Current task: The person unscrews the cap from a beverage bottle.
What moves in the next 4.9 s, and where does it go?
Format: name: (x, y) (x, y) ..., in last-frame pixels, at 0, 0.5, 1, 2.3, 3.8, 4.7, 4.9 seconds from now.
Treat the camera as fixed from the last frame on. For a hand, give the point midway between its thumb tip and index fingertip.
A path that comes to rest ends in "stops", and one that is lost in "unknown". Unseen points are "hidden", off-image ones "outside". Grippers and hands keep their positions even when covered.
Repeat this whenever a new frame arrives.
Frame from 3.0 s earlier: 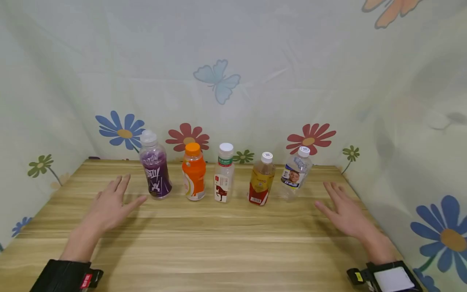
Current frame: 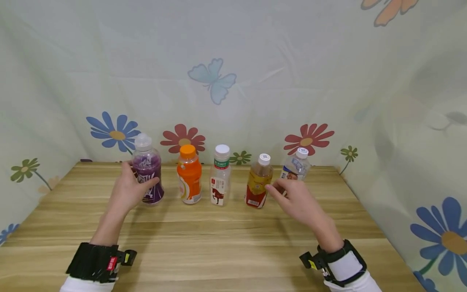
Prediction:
purple-labeled plastic bottle: (148, 175) (149, 179) (150, 189) (191, 206) (210, 197) (213, 201) (213, 201)
translucent white bottle cap: (143, 141) (159, 144) (177, 158) (221, 179) (248, 178) (254, 185) (253, 185)
left hand: (153, 169) (154, 172) (163, 182) (200, 199) (219, 196) (220, 201) (221, 200)
right hand: (271, 191) (267, 186) (264, 181) (247, 185) (248, 175) (249, 179) (249, 181)

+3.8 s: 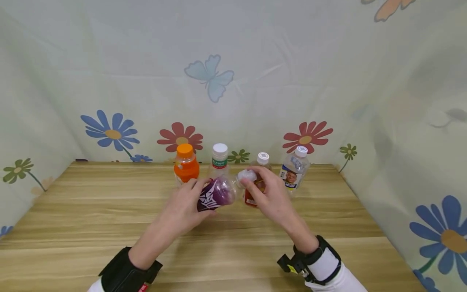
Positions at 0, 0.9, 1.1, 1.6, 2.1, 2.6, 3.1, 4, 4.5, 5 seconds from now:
translucent white bottle cap: (247, 177) (252, 185) (252, 184) (253, 184) (253, 191) (252, 190) (253, 189) (254, 187) (250, 180) (251, 178)
left hand: (217, 195) (218, 201) (219, 200) (219, 202) (219, 204) (217, 206) (217, 208) (219, 208) (216, 199) (217, 198)
right hand: (247, 175) (248, 178) (248, 180) (251, 179) (258, 187) (258, 186) (254, 185) (252, 183) (254, 175) (253, 175)

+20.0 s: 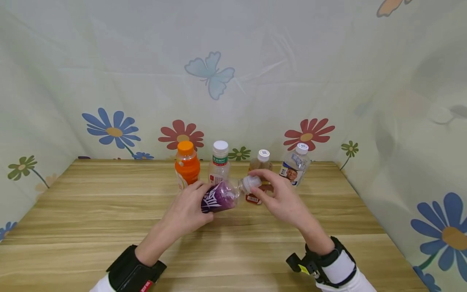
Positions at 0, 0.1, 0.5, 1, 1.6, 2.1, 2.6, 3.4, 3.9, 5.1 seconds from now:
purple-labeled plastic bottle: (211, 198) (211, 198) (211, 198) (211, 198) (211, 198) (210, 198) (208, 197) (198, 189) (186, 185) (149, 173)
translucent white bottle cap: (251, 183) (251, 183) (251, 182) (252, 184) (252, 183) (252, 184) (252, 184) (253, 181) (249, 189) (240, 208)
left hand: (218, 198) (218, 198) (218, 197) (218, 197) (218, 197) (217, 197) (217, 197) (204, 190) (191, 187) (155, 169)
right hand: (253, 182) (253, 182) (252, 182) (255, 176) (254, 179) (253, 182) (254, 183) (255, 181) (250, 189) (241, 206)

